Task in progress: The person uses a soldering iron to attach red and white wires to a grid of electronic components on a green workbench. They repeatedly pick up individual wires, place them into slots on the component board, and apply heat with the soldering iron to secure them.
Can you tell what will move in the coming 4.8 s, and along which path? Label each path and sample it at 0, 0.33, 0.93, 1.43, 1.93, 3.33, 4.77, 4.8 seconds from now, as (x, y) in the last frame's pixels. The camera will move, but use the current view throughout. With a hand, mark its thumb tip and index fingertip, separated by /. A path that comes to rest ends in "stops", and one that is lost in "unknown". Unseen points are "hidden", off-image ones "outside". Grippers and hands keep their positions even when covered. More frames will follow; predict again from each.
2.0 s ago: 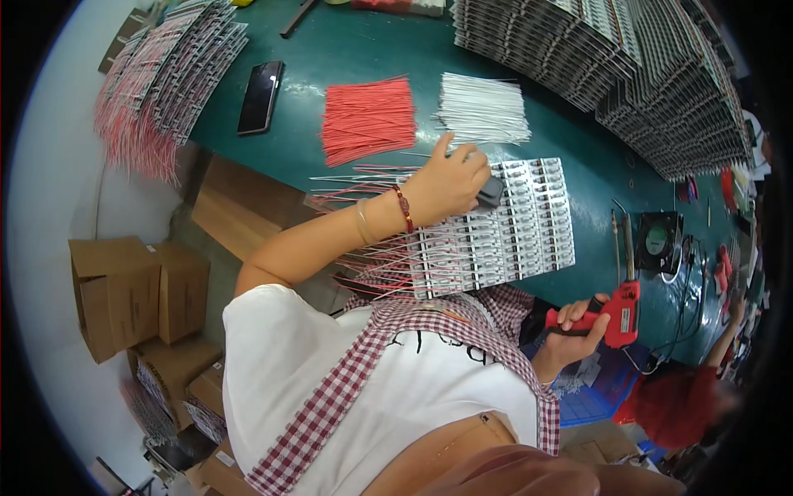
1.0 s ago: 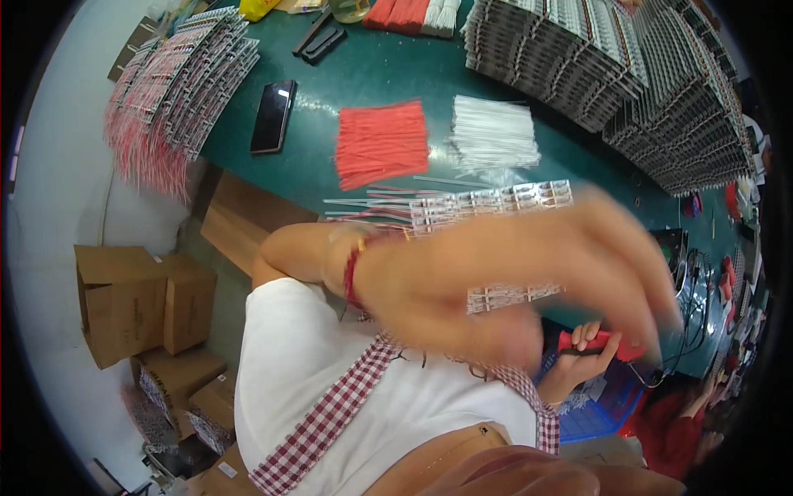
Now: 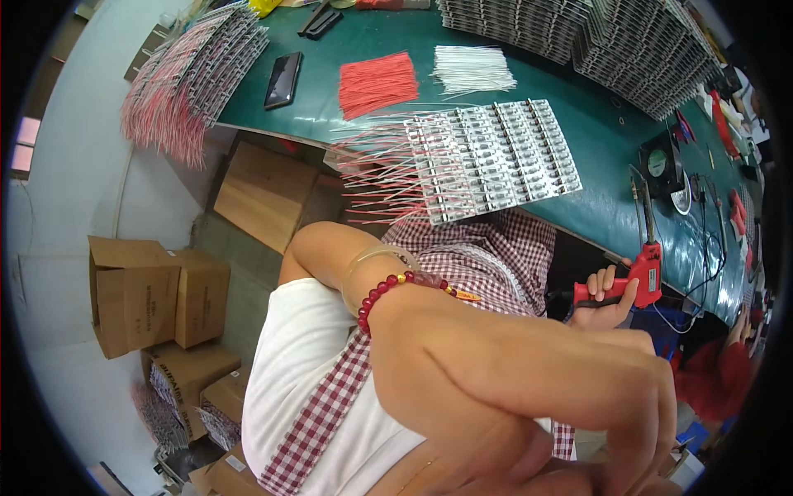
red soldering gun: (643, 275) (635, 287) (619, 225) (632, 232) (632, 226) (632, 230) (552, 204) (552, 205)
white circuit board panel with wires: (492, 159) (492, 159) (492, 175) stops
small bunch of red wires: hidden hidden hidden hidden (388, 71) (418, 79) (418, 129) (419, 129)
left hand: (542, 478)/(607, 486) (529, 326)/(575, 297) (476, 225)/(499, 197) (395, 91)/(395, 75) (392, 73)/(391, 70) (422, 65)/(429, 64) (469, 137)/(483, 129) (469, 136)/(483, 129)
right hand: (639, 282)/(628, 260) (627, 294)/(620, 268) (616, 230)/(600, 212) (626, 237)/(613, 221) (627, 232)/(613, 216) (629, 238)/(614, 221) (529, 222)/(538, 218) (528, 223)/(538, 219)

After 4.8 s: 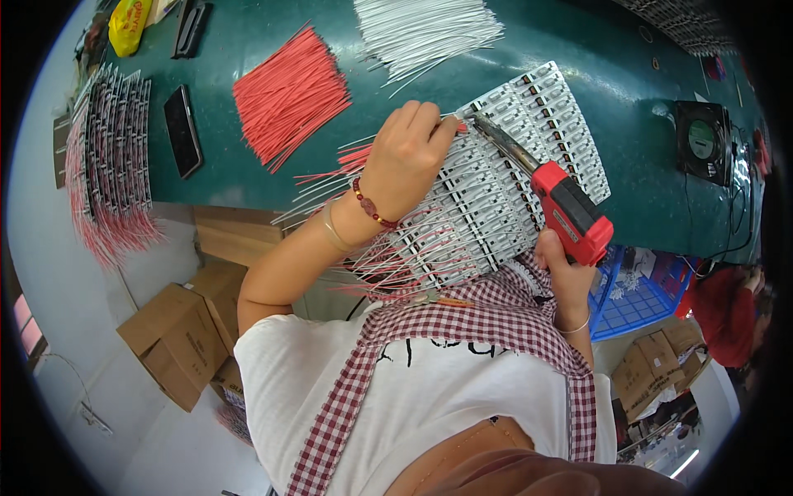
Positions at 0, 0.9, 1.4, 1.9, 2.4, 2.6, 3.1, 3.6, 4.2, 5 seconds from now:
red soldering gun: (565, 205) (587, 221) (572, 222) (586, 228) (575, 233) (573, 236) (579, 238) (577, 246) (582, 251) (572, 259)
small bunch of red wires: (362, 155) (356, 152) (367, 159) (365, 159) (372, 167) (374, 170) (372, 176) (376, 182) (377, 183) (384, 195)
left hand: (438, 137)/(456, 121) (440, 134)/(452, 120) (446, 149)/(465, 132) (447, 148)/(464, 133) (453, 159)/(471, 140) (452, 159)/(471, 140) (457, 157)/(467, 144) (462, 169)/(476, 150) (461, 169)/(477, 150) (465, 183)/(483, 165)
right hand: (535, 236)/(547, 223) (562, 244)/(560, 217) (545, 244)/(544, 235) (558, 248)/(559, 223) (549, 256)/(548, 240) (540, 261)/(543, 252) (543, 262)/(549, 245) (550, 265)/(552, 245) (546, 274)/(549, 257) (540, 282)/(541, 267)

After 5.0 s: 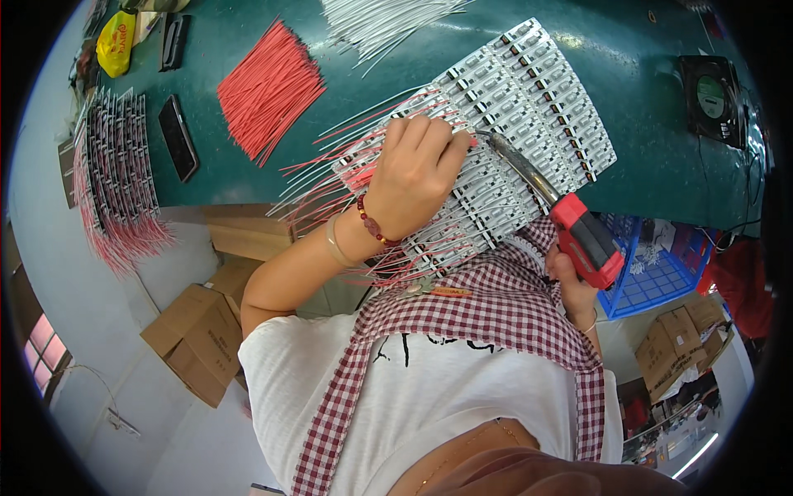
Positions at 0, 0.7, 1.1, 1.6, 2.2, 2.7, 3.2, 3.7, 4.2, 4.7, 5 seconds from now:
red soldering gun: (581, 233) (587, 244) (583, 244) (590, 252) (585, 254) (587, 260) (593, 265) (585, 265) (581, 265) (587, 270) (584, 272)
small bunch of red wires: (367, 176) (370, 186) (374, 186) (379, 193) (381, 203) (385, 209) (386, 210) (393, 214) (393, 212) (395, 207) (401, 219)
left hand: (452, 156)/(469, 135) (458, 166)/(475, 146) (462, 164)/(477, 145) (465, 173)/(484, 151) (466, 175)/(482, 158) (474, 187)/(493, 168) (475, 181)/(490, 168) (480, 193)/(498, 177) (478, 190)/(496, 178) (480, 188)/(499, 175) (483, 200)/(505, 185)
right hand: (547, 258)/(548, 242) (552, 265)/(552, 250) (549, 265)/(551, 248) (557, 273)/(556, 257) (549, 273)/(552, 258) (552, 280)/(554, 265) (556, 283)/(556, 269) (551, 285)/(554, 267) (547, 283)/(552, 271) stops

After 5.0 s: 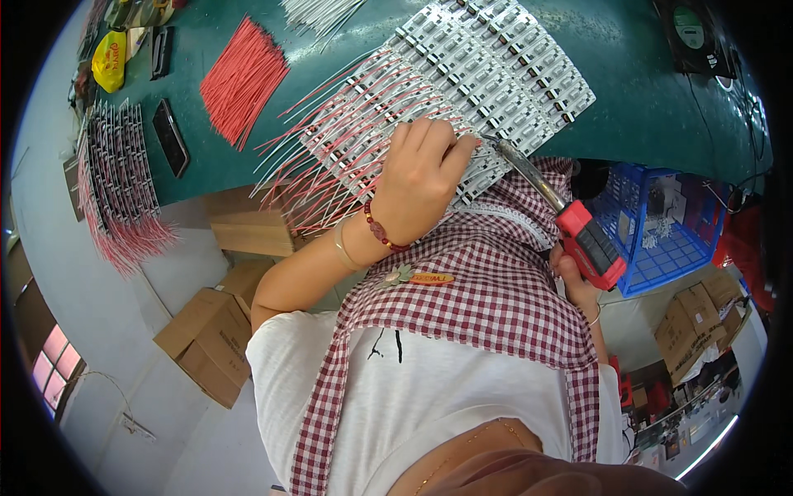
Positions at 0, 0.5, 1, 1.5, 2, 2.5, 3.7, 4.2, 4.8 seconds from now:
red soldering gun: (586, 238) (590, 239) (582, 243) (591, 249) (585, 252) (580, 254) (588, 254) (580, 254) (577, 252)
left hand: (456, 159)/(476, 140) (458, 156)/(474, 139) (460, 166)/(481, 149) (462, 164)/(481, 150) (466, 171)/(485, 156) (470, 169)/(485, 156) (473, 160)/(474, 156) (478, 159)/(479, 155) (475, 157)/(474, 150)

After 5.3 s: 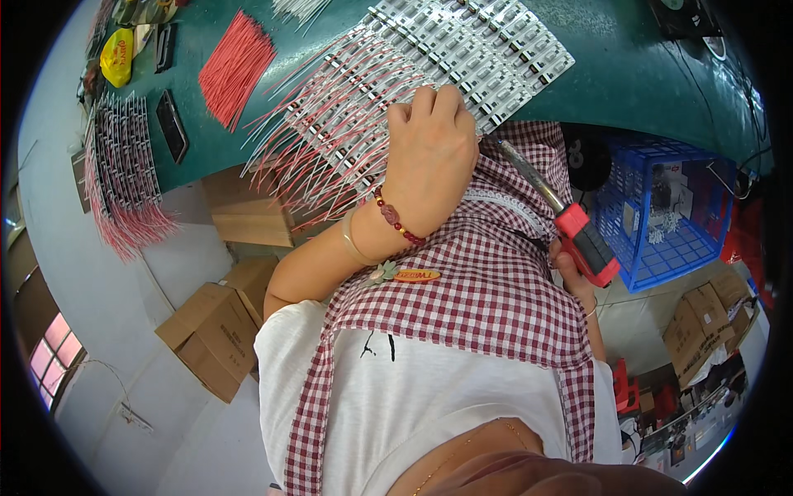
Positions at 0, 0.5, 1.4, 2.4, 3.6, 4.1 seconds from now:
red soldering gun: (582, 239) (611, 228) (629, 99) (622, 120) (607, 65) (570, 78)
white circuit board panel with wires: (430, 73) (430, 73) (413, 91) (413, 105) (417, 97) (417, 97)
small bunch of white wires: hidden hidden hidden outside (301, 66) (300, 65)
left hand: (463, 135)/(461, 127) (462, 134)/(462, 125) outside outside (375, 33)/(391, 9) (376, 34)/(393, 9)
right hand: (549, 249)/(554, 242) (584, 251)/(575, 215) (616, 110)/(579, 86) (609, 133)/(578, 107) (573, 92)/(558, 87) (537, 110)/(540, 105)

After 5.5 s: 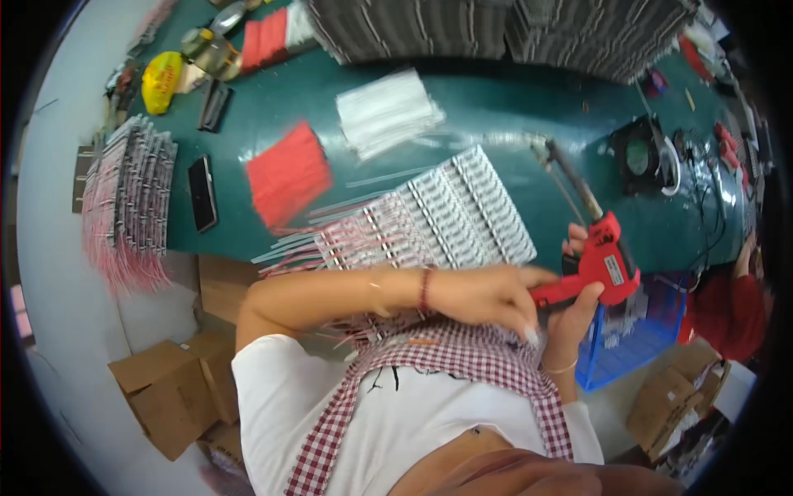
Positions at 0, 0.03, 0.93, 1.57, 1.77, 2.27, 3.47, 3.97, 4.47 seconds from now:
red soldering gun: (603, 260) (604, 258) (586, 290) (540, 171) (542, 160) (529, 141) (536, 169) (580, 240) (580, 244)
small bunch of white wires: (529, 334) (536, 339) (537, 345) (485, 244) (483, 236) (480, 209) (490, 236) (535, 285) (540, 290)
left hand: (524, 316)/(522, 317) (534, 328)/(530, 329) (533, 347)/(529, 342) (492, 243)/(489, 246) (489, 236)/(488, 241) (485, 213)/(482, 215) (492, 233)/(492, 235) (532, 278)/(529, 273) (534, 287)/(531, 283)
right hand: (600, 287)/(580, 241) (604, 284)/(586, 240) (613, 335)/(605, 325) (697, 376)/(684, 367) (681, 379)/(669, 376) (652, 418)/(643, 421) (603, 457)/(599, 461) (529, 272)/(518, 272) (557, 287)/(545, 269)

